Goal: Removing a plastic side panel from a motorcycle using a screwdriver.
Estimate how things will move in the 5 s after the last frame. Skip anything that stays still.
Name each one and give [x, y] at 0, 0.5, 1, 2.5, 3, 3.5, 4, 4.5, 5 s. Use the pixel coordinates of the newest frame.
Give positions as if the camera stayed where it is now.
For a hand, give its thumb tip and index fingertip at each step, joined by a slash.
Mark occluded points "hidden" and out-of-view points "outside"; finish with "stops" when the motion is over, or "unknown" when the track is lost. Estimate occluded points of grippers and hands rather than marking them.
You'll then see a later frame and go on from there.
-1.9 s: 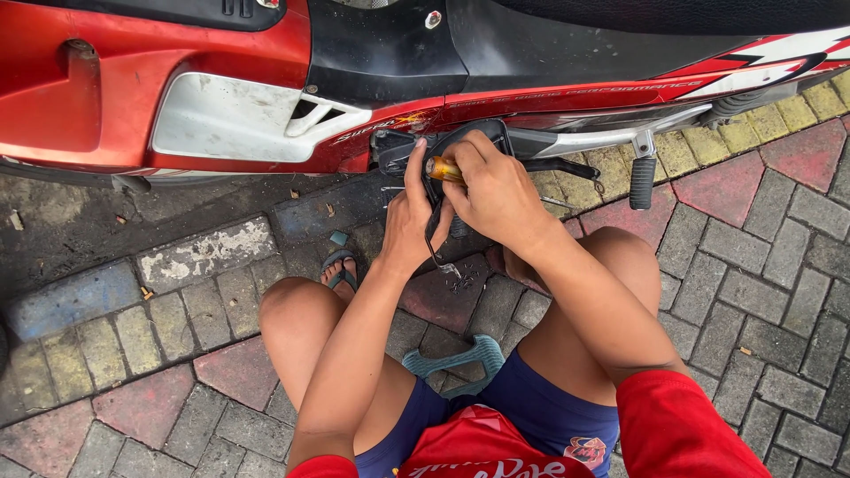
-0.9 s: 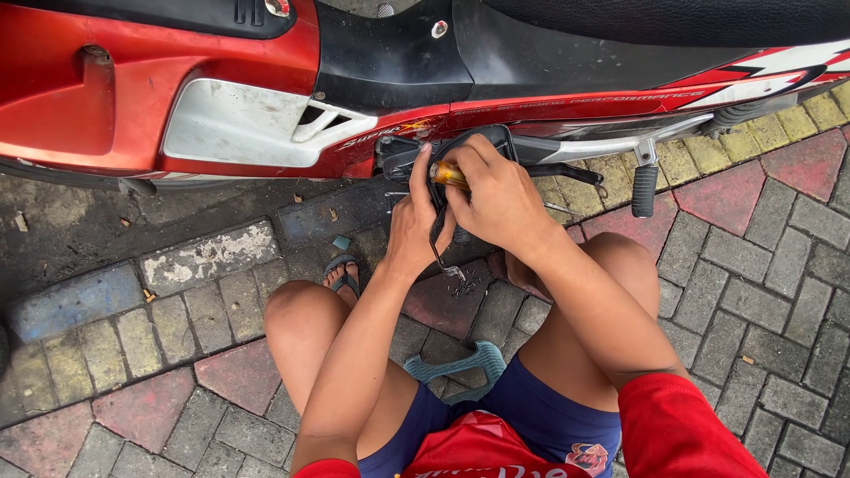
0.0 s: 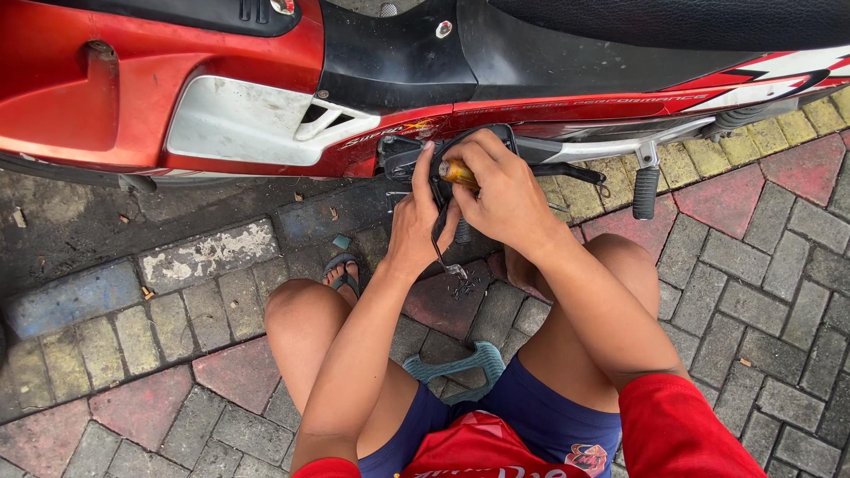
amber-handled screwdriver: [456, 173] [478, 162] [481, 164] [528, 176] [509, 220] [499, 229] [477, 239] [492, 277] [483, 283]
black plastic panel with metal brackets: [467, 151] [459, 157] [459, 158] [468, 150] [456, 133] [447, 128] [449, 128] [445, 126] [445, 120]
left hand: [455, 200]/[425, 145] [459, 195]/[427, 141] [460, 193]/[430, 140] [454, 178]/[421, 125] [438, 151]/[405, 103] [427, 146]/[395, 105] [436, 150]/[401, 106] [431, 146]/[395, 102] [432, 142]/[394, 101]
right hand: [459, 176]/[446, 159] [466, 162]/[456, 157] [469, 165]/[459, 156] [498, 195]/[496, 181] [495, 242]/[487, 233] [495, 249]/[491, 247] [470, 261]/[468, 263] [477, 288]/[489, 290] [471, 289]/[484, 290]

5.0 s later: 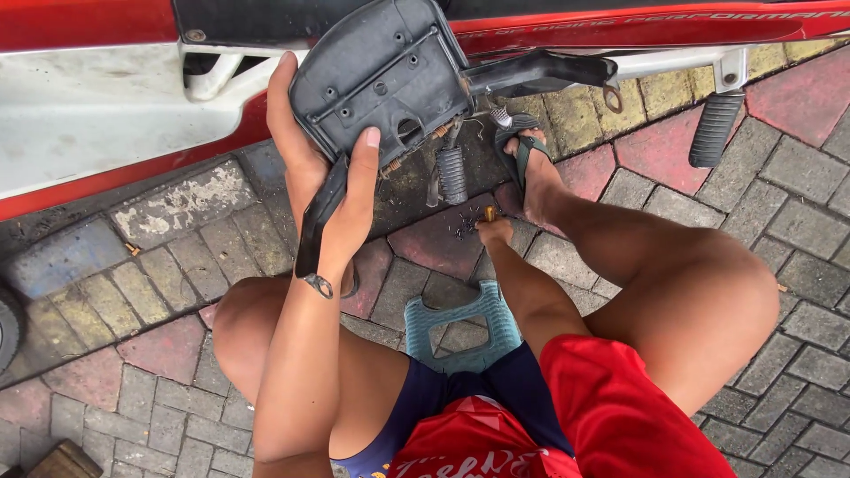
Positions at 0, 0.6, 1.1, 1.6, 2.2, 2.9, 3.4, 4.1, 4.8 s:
amber-handled screwdriver: [489, 214] [501, 198] [492, 200] [560, 99] [519, 73] [476, 203] [488, 395] [502, 405] [447, 294]
black plastic panel with metal brackets: [382, 86] [379, 90] [379, 117] [387, 116] [387, 114] [357, 194] [340, 330] [362, 381] [290, 291]
left hand: [366, 129]/[286, 63] [368, 137]/[282, 66] [382, 174]/[267, 74] [378, 204]/[239, 110] [270, 114]/[342, 69] [280, 154]/[297, 132] [294, 290]/[302, 255] [299, 328]/[315, 298] [249, 269]/[207, 224]
right hand: [475, 222]/[489, 221] [487, 206]/[499, 210] [471, 213]/[491, 207] [509, 114]/[524, 108] [472, 71]/[479, 94] [420, 167]/[415, 189] [420, 370]/[421, 359] [436, 392]/[430, 383] [358, 286]/[353, 263]

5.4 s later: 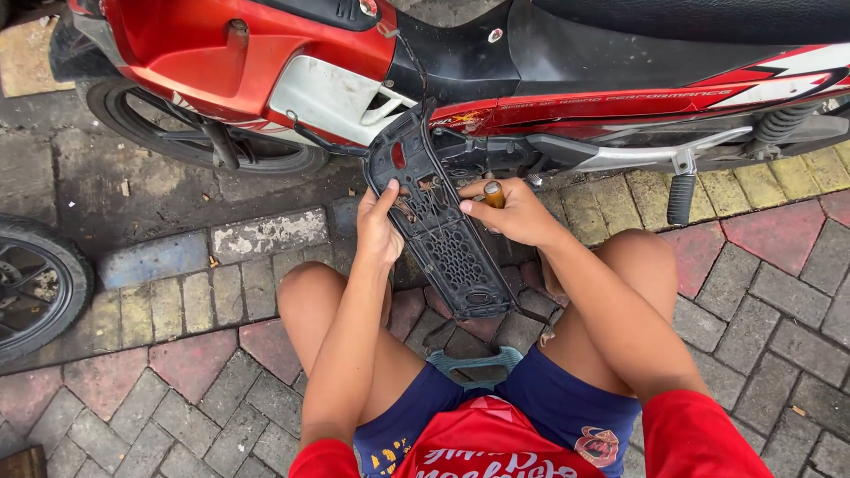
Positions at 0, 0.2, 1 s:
amber-handled screwdriver: [494, 195] [502, 200] [492, 220]
black plastic panel with metal brackets: [436, 215] [438, 213] [451, 227]
right hand: [470, 206]/[458, 195] [475, 208]/[462, 200] [494, 228]/[481, 203]

